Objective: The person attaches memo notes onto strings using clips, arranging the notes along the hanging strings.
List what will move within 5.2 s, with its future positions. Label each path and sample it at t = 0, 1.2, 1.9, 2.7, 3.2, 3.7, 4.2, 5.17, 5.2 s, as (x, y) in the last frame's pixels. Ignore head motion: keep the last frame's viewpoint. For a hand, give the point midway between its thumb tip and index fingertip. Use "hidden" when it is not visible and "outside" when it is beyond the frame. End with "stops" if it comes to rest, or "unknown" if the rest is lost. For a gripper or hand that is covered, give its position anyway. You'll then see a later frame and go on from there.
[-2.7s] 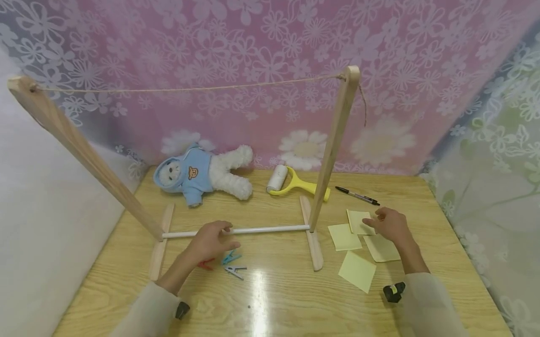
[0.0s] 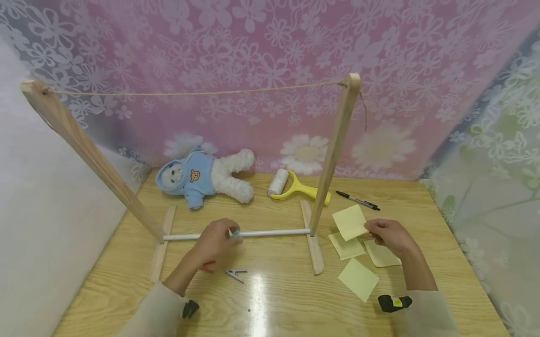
light blue clothespin: (235, 234) (270, 141) (290, 68) (288, 79) (292, 86) stops
yellow memo note: (350, 222) (282, 197) (279, 144) (285, 124) (288, 121) stops
left hand: (248, 235) (277, 138) (299, 55) (296, 64) (301, 73) (305, 75) (302, 72) (255, 202) (254, 207)
right hand: (369, 225) (300, 203) (292, 157) (300, 134) (303, 131) (308, 132) (308, 141) (340, 218) (341, 219)

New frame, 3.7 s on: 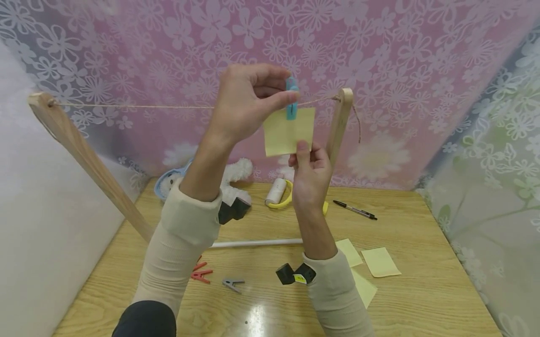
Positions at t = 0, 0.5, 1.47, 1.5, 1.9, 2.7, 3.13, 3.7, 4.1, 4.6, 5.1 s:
gray clothespin: (232, 285) (232, 285) (232, 285) (232, 285) (232, 285) (238, 279) (239, 281) (241, 275) (241, 261) (236, 224) (225, 176)
yellow memo note: (349, 253) (349, 253) (349, 253) (349, 253) (349, 253) (340, 251) (340, 248) (357, 224) (359, 224) (307, 234) (253, 211)
left hand: (301, 88) (299, 86) (253, 210) (252, 215) (252, 258) (250, 287) (250, 289) (252, 280) (253, 267) (247, 229) (233, 172)
right hand: (304, 142) (304, 150) (336, 226) (338, 227) (354, 240) (357, 256) (358, 249) (368, 236) (370, 234) (327, 238) (275, 218)

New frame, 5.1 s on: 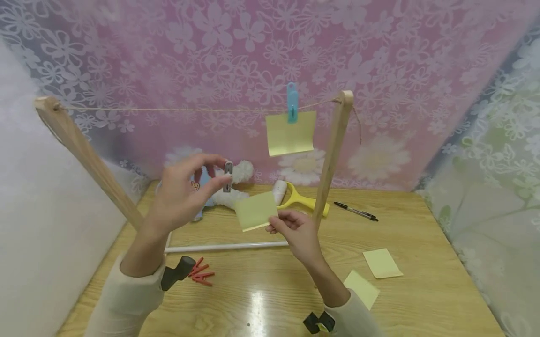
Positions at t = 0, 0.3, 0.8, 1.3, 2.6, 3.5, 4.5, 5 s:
gray clothespin: (228, 177) (226, 138) (229, 104) (233, 97) (236, 111) stops
yellow memo note: (256, 212) (241, 181) (237, 155) (235, 143) stops
left hand: (235, 173) (231, 132) (231, 90) (234, 83) (241, 97) (235, 98) (215, 233) (210, 257)
right hand: (277, 219) (261, 196) (256, 173) (253, 163) (259, 161) (266, 182) (356, 237) (392, 260)

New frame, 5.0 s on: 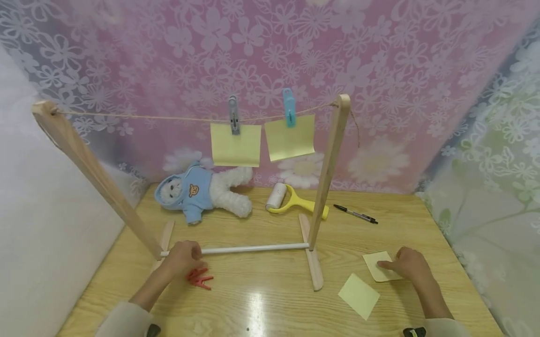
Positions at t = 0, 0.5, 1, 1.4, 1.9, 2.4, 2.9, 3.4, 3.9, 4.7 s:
red clothespin: (197, 272) (199, 268) (200, 267) (199, 260) (199, 245) (192, 215) (177, 180) (169, 142) (168, 104) (173, 107)
yellow memo note: (381, 266) (380, 266) (380, 267) (378, 262) (359, 261) (306, 247) (254, 224) (208, 198) (182, 167) (185, 152)
left hand: (209, 261) (207, 270) (210, 269) (212, 264) (211, 247) (204, 219) (186, 183) (170, 137) (171, 98) (176, 94)
right hand: (391, 263) (395, 275) (400, 271) (398, 267) (378, 263) (325, 248) (273, 228) (228, 202) (200, 177) (204, 167)

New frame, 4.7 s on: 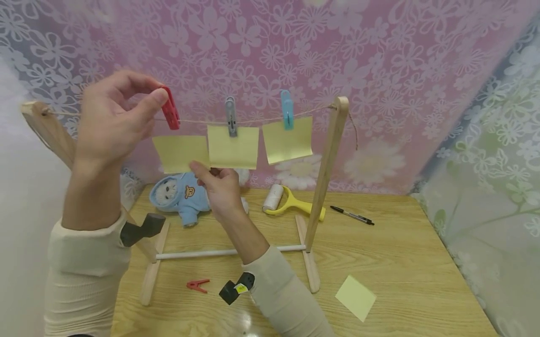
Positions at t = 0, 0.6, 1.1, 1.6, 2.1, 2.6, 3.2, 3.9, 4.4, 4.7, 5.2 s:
red clothespin: (170, 108) (176, 124) stops
red clothespin: (197, 286) (197, 286) (197, 286) (197, 286) (197, 286) (197, 286) (197, 286) (202, 284) (202, 280) (202, 276) (202, 257)
yellow memo note: (356, 298) (356, 298) (356, 298) (356, 298) (356, 298) (356, 298) (356, 298) (353, 298) (353, 293) (341, 285) (294, 277)
left hand: (172, 95) (180, 115) (180, 113) (184, 115) (175, 110) (193, 195) (218, 271) (213, 288) (215, 286) (214, 281) (214, 260)
right hand: (201, 169) (203, 155) (202, 168) (206, 175) (235, 205) (310, 244) (359, 278) (365, 293) (369, 293) (362, 288) (311, 277)

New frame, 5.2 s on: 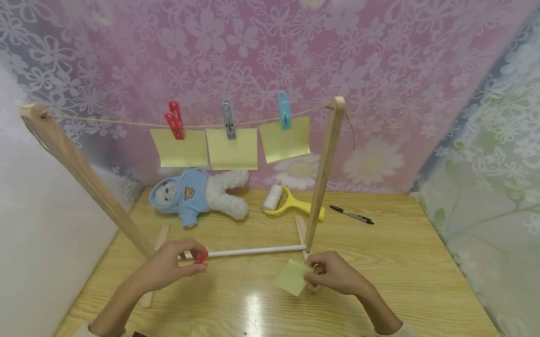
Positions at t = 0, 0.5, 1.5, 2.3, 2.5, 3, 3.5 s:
red clothespin: (202, 257) (172, 227) (103, 105) (103, 113) (102, 117) (107, 117) (107, 118)
yellow memo note: (294, 277) (233, 246) (122, 174) (126, 154) stops
left hand: (213, 261) (184, 230) (105, 99) (104, 104) (105, 111) (111, 110) (116, 112)
right hand: (311, 277) (254, 250) (151, 187) (148, 171) (146, 168) (147, 171) (149, 174)

